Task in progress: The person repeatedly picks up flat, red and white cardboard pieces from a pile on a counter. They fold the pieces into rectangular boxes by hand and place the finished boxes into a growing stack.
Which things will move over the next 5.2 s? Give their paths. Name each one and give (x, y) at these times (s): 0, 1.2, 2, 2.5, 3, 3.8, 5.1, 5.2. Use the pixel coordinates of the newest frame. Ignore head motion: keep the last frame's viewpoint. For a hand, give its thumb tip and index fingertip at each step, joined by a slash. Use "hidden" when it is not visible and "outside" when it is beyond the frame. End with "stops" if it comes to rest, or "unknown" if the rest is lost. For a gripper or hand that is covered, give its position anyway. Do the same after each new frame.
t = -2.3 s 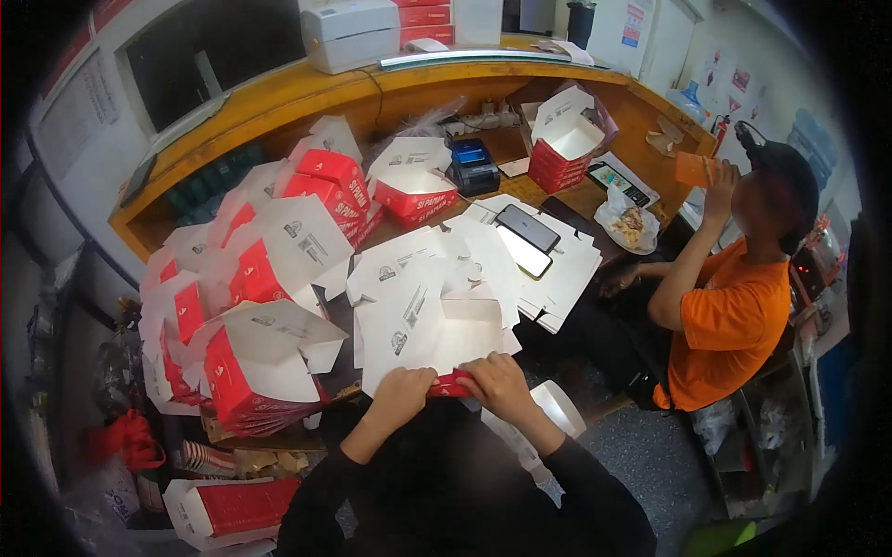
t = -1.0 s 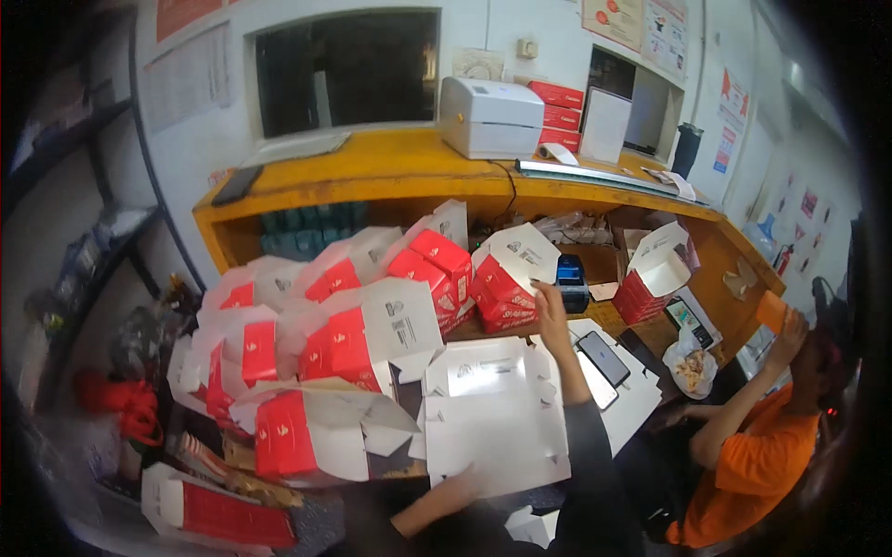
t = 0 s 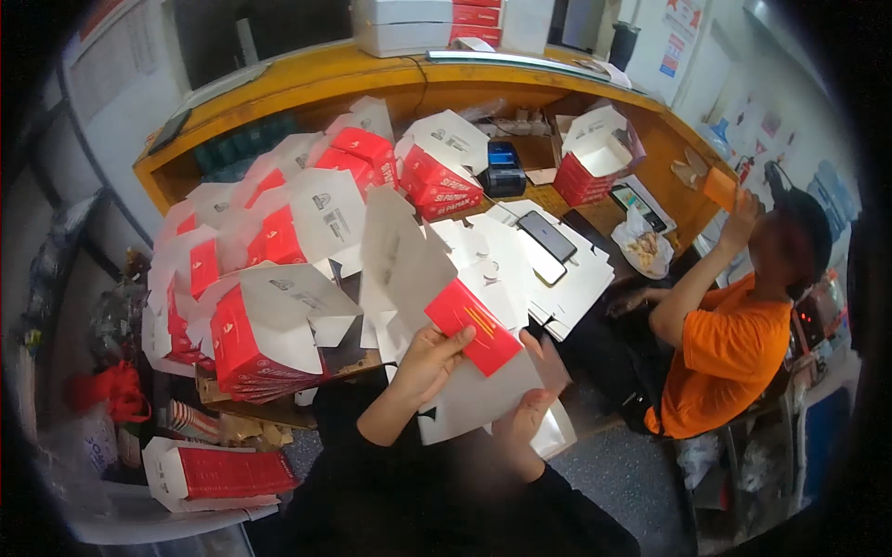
red and white cardboard box: (449, 317) (422, 321) (425, 333) (457, 329) (540, 312) (482, 321) (496, 336) (495, 340)
left hand: (460, 326)/(471, 317) (420, 369)/(418, 372) (435, 368)/(436, 367) (458, 378)/(468, 354) (442, 402)/(430, 349) (378, 342)/(372, 320) (418, 349)/(421, 334) (421, 346)/(426, 336)
right hand: (522, 397)/(522, 366) (468, 373)/(476, 336) (468, 372)/(466, 354) (456, 403)/(524, 330) (559, 341)/(545, 327) (435, 406)/(426, 387) (462, 401)/(465, 377) (463, 402)/(467, 378)

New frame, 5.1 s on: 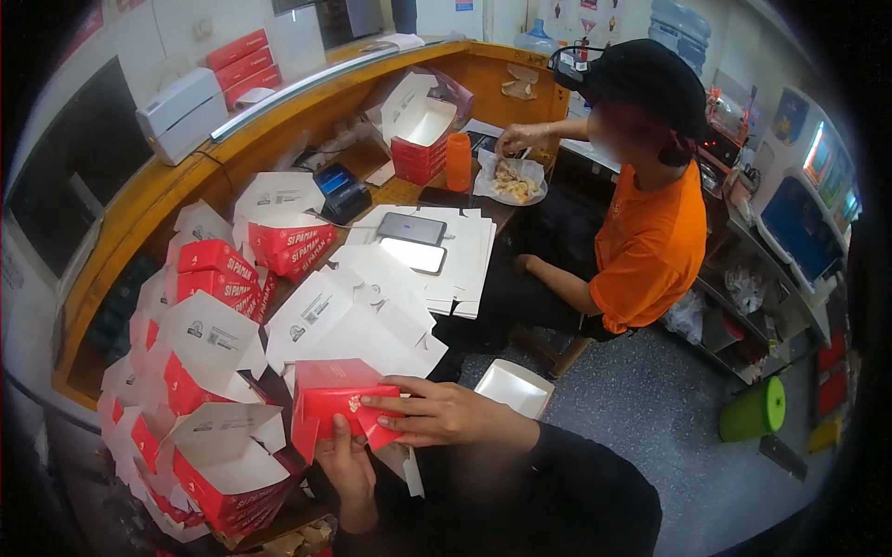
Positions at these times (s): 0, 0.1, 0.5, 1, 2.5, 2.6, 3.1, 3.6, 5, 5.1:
red and white cardboard box: (346, 407) (347, 410) (341, 392) (366, 367) (285, 181) (275, 191) stops
red and white cardboard box: (341, 327) (341, 327) (341, 327) (341, 327) (341, 327) (341, 327) (341, 327) (341, 345) (353, 311) (359, 307)
left hand: (334, 419)/(331, 403) (335, 414)/(336, 401) (365, 425)/(362, 407) (368, 423)/(373, 410) (366, 407)/(351, 388) (368, 411)/(353, 392) (369, 409)/(353, 389) (402, 410)/(385, 382) (377, 406)/(379, 367) (383, 408)/(369, 364)
right hand: (401, 440)/(388, 420) (404, 439)/(391, 419) (396, 430)/(387, 406) (406, 434)/(385, 408) (281, 194)/(286, 185) (265, 200)/(270, 188) (293, 205)/(302, 188) (420, 402)/(399, 391) (394, 386)/(396, 335) (397, 385)/(389, 358)

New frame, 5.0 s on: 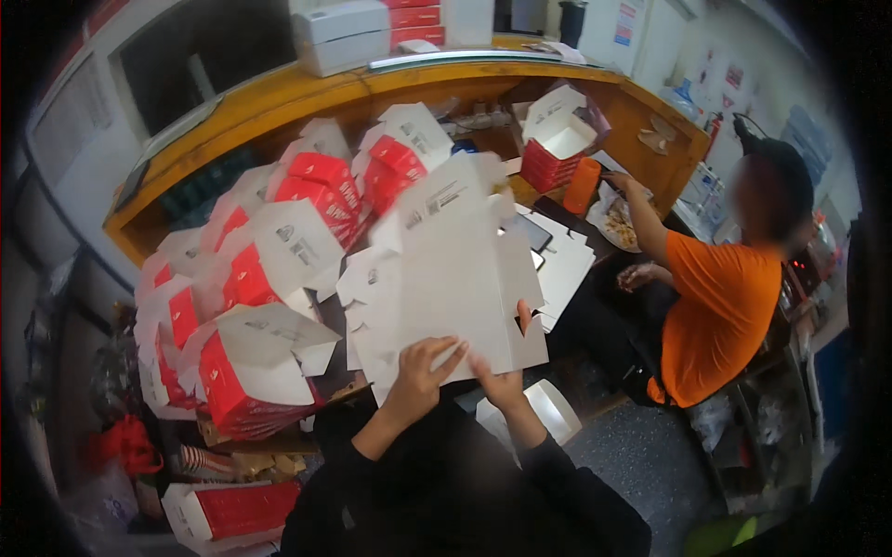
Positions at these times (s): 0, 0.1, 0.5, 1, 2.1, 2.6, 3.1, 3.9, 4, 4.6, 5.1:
red and white cardboard box: (453, 278) (469, 275) (456, 324) (510, 320) (460, 328) (446, 314) (505, 309) (431, 301) (428, 297) (405, 318) (442, 303)
left hand: (434, 374)/(457, 338) (443, 378)/(451, 332) (409, 330)/(415, 307) (421, 332)/(434, 329) (412, 378)/(410, 383) (405, 361)/(406, 360) (450, 429)/(434, 350) (392, 332)/(381, 306) (397, 329)/(391, 304) (417, 350)/(423, 338) (448, 385)/(462, 365)
right hand: (462, 362)/(483, 317) (465, 362)/(470, 334) (452, 422)/(460, 395) (446, 410)/(457, 379) (443, 370)/(446, 354) (431, 395)/(442, 340) (563, 329)/(548, 316) (433, 389)/(422, 369) (438, 392)/(433, 374) (459, 388)/(455, 369) (468, 406)/(486, 373)

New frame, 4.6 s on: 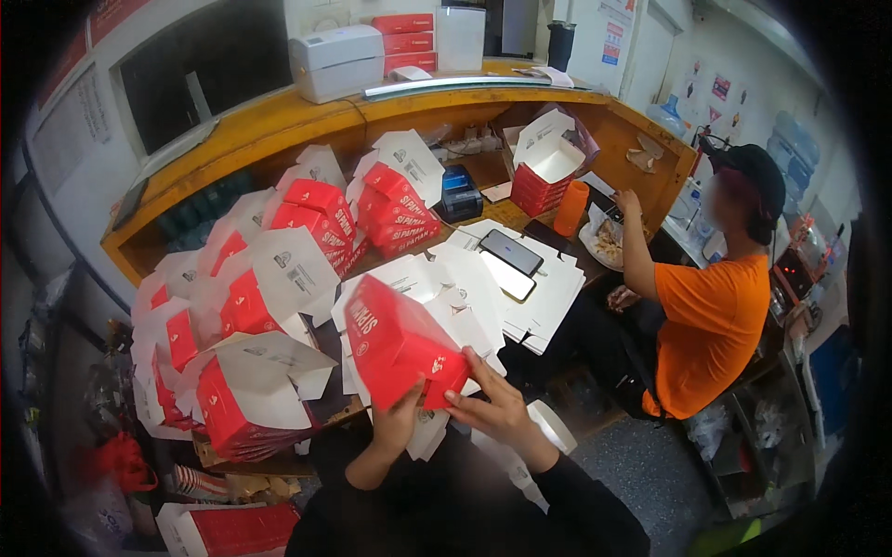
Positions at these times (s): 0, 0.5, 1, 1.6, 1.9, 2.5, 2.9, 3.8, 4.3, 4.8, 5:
red and white cardboard box: (401, 348) (435, 332) (434, 360) (442, 365) (437, 370) (412, 380) (418, 382) (428, 382) (416, 389) (416, 383) (422, 385)
left hand: (411, 376)/(417, 364) (443, 408)/(456, 389) (416, 408)/(423, 398) (445, 411)/(455, 401) (309, 502)/(355, 486) unknown
right hand: (454, 411)/(449, 393) (463, 428)/(479, 396) (449, 413)/(453, 403) (447, 418)/(453, 408) (447, 423)/(450, 414) (440, 425)/(443, 418) (444, 432)/(446, 425) (442, 437)/(444, 431) (446, 438)/(442, 430) (444, 434)/(439, 422) (450, 436)/(446, 421)

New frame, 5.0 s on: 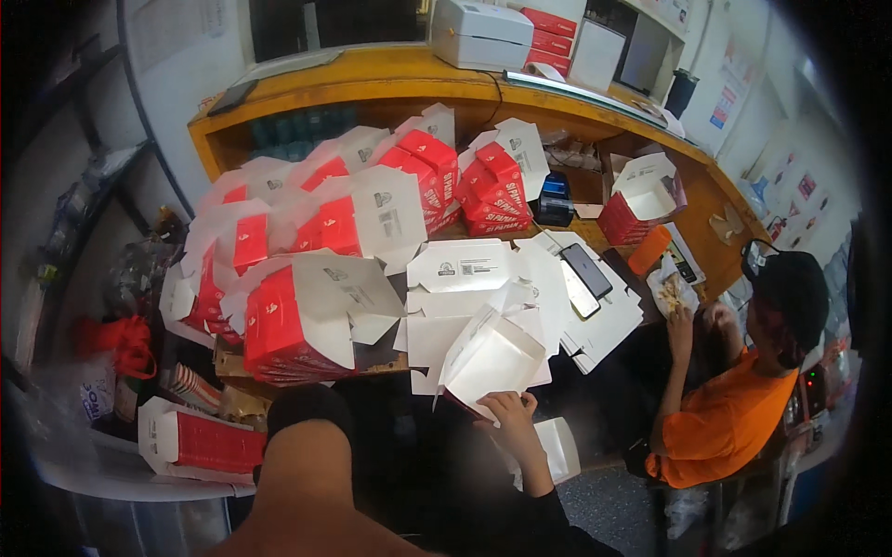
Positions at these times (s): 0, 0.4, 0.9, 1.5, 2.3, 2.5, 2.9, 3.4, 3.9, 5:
red and white cardboard box: (491, 359) (519, 350) (546, 354) (582, 224) (515, 151) (523, 154) (523, 159) (520, 155) stops
red and white cardboard box: (463, 297) (463, 297) (463, 297) (463, 297) (463, 297) (463, 297) (463, 297) (463, 297) (490, 315) (492, 318)
left hand: outside outside outside (448, 366)/(449, 346) (429, 368)/(432, 349) (432, 367)/(436, 347) (430, 369)/(432, 349) (430, 368)/(432, 348) (448, 370)/(446, 346) (466, 385)/(464, 363)
right hand: (478, 420)/(481, 404) (502, 407)/(510, 397) (577, 403)/(580, 376) (578, 282)/(569, 267) (510, 180)/(510, 169) (518, 204)/(524, 194) (496, 218)/(513, 201) (499, 214)/(526, 197) (530, 358)/(529, 339) (465, 408)/(467, 393)

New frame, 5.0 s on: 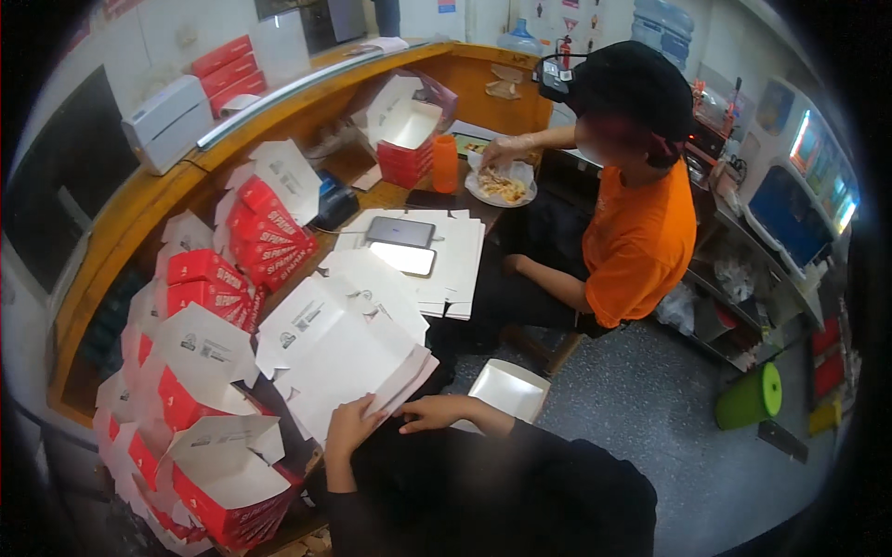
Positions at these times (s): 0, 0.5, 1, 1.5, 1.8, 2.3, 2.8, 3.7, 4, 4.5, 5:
red and white cardboard box: (341, 359) (340, 356) (342, 354) (366, 340) (373, 347) (355, 348) (320, 354) (336, 389) (346, 404) (342, 387) (334, 396)
left hand: (385, 415)/(371, 398) (369, 406)/(367, 395) (351, 409)/(351, 401) (372, 449)/(363, 445) (320, 513)/(331, 528) (348, 513)/(352, 529) (349, 485)/(376, 478) (402, 447)/(402, 431) (405, 463)/(412, 451) (363, 422)/(362, 398) (375, 440)/(368, 410)
right hand: (401, 434)/(396, 417) (401, 436)/(390, 418) (392, 409)/(395, 358) (419, 361)/(420, 324) (419, 356)/(417, 326) (399, 382)/(397, 337) (413, 414)/(391, 415) (409, 462)/(392, 408) (416, 465)/(395, 419) (459, 470)/(437, 425) (483, 482)/(454, 446)

